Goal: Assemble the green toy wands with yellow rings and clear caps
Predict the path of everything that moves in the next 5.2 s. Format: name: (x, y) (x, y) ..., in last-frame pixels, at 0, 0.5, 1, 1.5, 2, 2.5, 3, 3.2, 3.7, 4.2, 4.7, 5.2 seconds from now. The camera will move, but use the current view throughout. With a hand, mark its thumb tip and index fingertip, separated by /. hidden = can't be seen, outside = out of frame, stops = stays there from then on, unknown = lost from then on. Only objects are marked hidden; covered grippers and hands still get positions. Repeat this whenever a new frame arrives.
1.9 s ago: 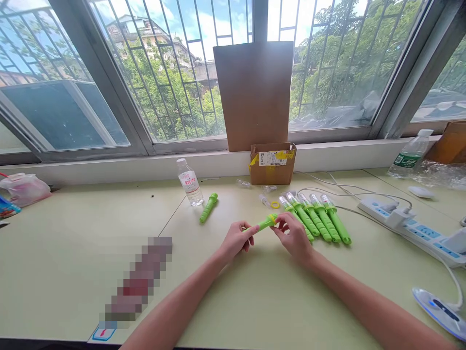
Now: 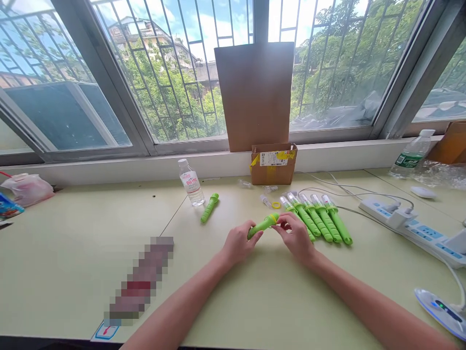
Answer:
left hand: (262, 234)/(256, 232) (264, 232)/(255, 235) (262, 229)/(256, 243) (265, 233)/(255, 234) (263, 229)/(259, 238) (267, 235)/(257, 237) (264, 230)/(259, 238) (263, 229)/(260, 240) (264, 229)/(260, 238) (265, 236)/(257, 233) (262, 227)/(262, 241) (265, 230)/(260, 238)

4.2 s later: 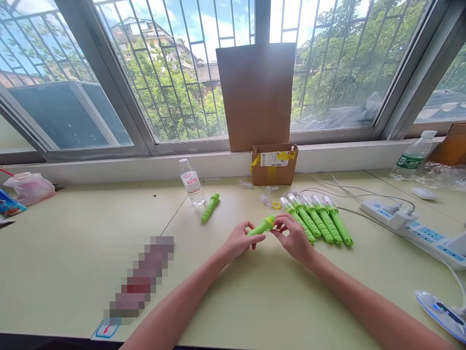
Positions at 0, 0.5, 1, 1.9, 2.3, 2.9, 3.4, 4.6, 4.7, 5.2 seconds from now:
yellow ring: (270, 222) (271, 222) (270, 222) (267, 216) (266, 215) (265, 213) stops
left hand: (266, 236)/(258, 234) (262, 227)/(262, 241) (265, 231)/(261, 238) (258, 223)/(260, 236) stops
right hand: (273, 229)/(273, 227) (273, 229)/(273, 228) (273, 230)/(272, 227) (281, 217)/(276, 219) (284, 216)/(282, 218) (277, 222)/(276, 225) (276, 223)/(274, 226) (274, 226)/(272, 229) stops

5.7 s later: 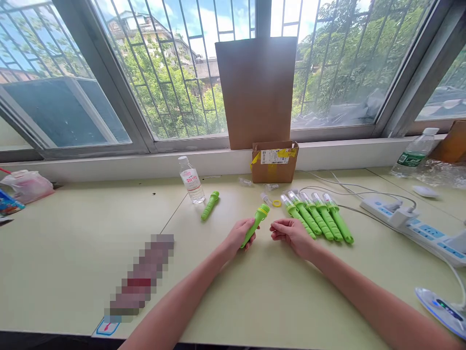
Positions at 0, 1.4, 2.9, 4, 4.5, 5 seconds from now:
green toy wand handle: (255, 225) (254, 225) (258, 218) (253, 212) (250, 212) (261, 225)
small clear wand tip: (267, 199) (267, 199) (267, 199) (263, 200) (274, 206) (280, 212)
left hand: (256, 218)/(259, 229) (255, 218)/(258, 229) (258, 222)/(256, 228) (253, 217)/(252, 223) (251, 216)/(249, 219) (260, 231)/(258, 228)
right hand: (273, 225)/(271, 228) (272, 226)/(270, 230) (279, 217)/(271, 223) (267, 204)/(267, 204) (282, 201)/(281, 202) (282, 201)/(279, 204)

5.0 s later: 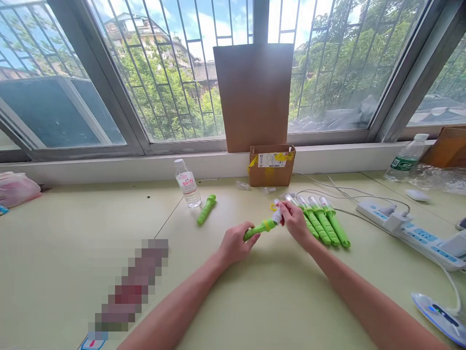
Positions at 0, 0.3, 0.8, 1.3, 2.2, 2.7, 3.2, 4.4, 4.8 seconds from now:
green toy wand handle: (258, 229) (257, 228) (255, 226) (256, 227) (242, 221) (243, 221) (243, 220) (244, 223) (250, 225)
small clear wand tip: (277, 216) (276, 215) (271, 216) (272, 217) (240, 203) (240, 203) (241, 202) hidden hidden
clear plastic cap: (269, 190) (269, 190) (269, 190) (269, 190) hidden hidden (253, 195) (242, 195) (260, 201)
left hand: (257, 235)/(255, 233) (256, 234)/(253, 231) (254, 232)/(251, 229) (253, 234)/(255, 229) (252, 225)/(247, 222) (253, 227)/(250, 224) (252, 226)/(249, 225) (252, 230)/(249, 217) (256, 231)/(257, 217)
right hand: (280, 204)/(276, 208) (280, 206)/(277, 207) (275, 210)/(274, 210) (270, 215)/(272, 217) (261, 200)/(262, 189) (257, 195)/(257, 192) (256, 203)/(253, 195) (235, 208)/(237, 206) (246, 208)/(249, 208)

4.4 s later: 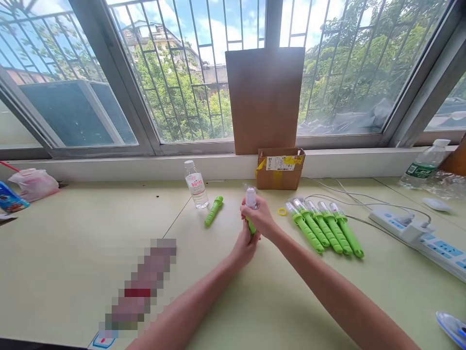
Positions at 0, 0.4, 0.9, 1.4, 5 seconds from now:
green toy wand handle: (251, 226) (258, 228) (262, 226) (264, 225) (266, 230)
clear plastic cap: (250, 197) (268, 204) (276, 203) (280, 209) (285, 209)
left hand: (259, 233)/(256, 220) (263, 235)/(264, 221) (262, 235)/(263, 225) (261, 230)/(261, 229) (269, 236)/(263, 241)
right hand: (243, 210)/(245, 208) (254, 210)/(257, 211) (275, 199)/(266, 201) (269, 205)/(271, 208) (273, 208)/(276, 213)

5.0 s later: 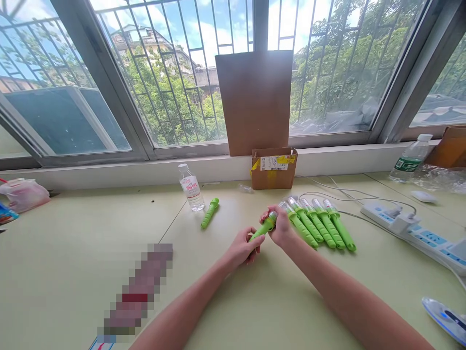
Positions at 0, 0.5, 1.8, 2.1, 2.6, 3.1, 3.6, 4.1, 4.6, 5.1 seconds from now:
green toy wand handle: (263, 229) (263, 229) (261, 226) (256, 241) (258, 230) (262, 234) (259, 249) (259, 241) (259, 237) (260, 260)
clear plastic cap: (281, 208) (282, 206) (279, 204) (277, 206) (278, 208) (276, 206) (271, 206) (269, 210) (272, 205) (264, 211)
left hand: (265, 234)/(260, 240) (265, 234)/(262, 243) (261, 230)/(253, 244) (263, 233)/(259, 250) (259, 241)/(255, 245) (263, 246)/(257, 250) (273, 264)/(261, 262) (269, 254)/(260, 257) (265, 247)/(256, 251) (277, 269)/(262, 269)
right hand: (269, 207)/(273, 212) (269, 205)/(272, 210) (266, 205)/(269, 211) (264, 208)/(268, 215) (262, 211)/(266, 213) (262, 210)/(267, 215) (259, 215)/(264, 220) (255, 218)/(260, 220) (255, 214)/(261, 218) (254, 225)/(260, 227)

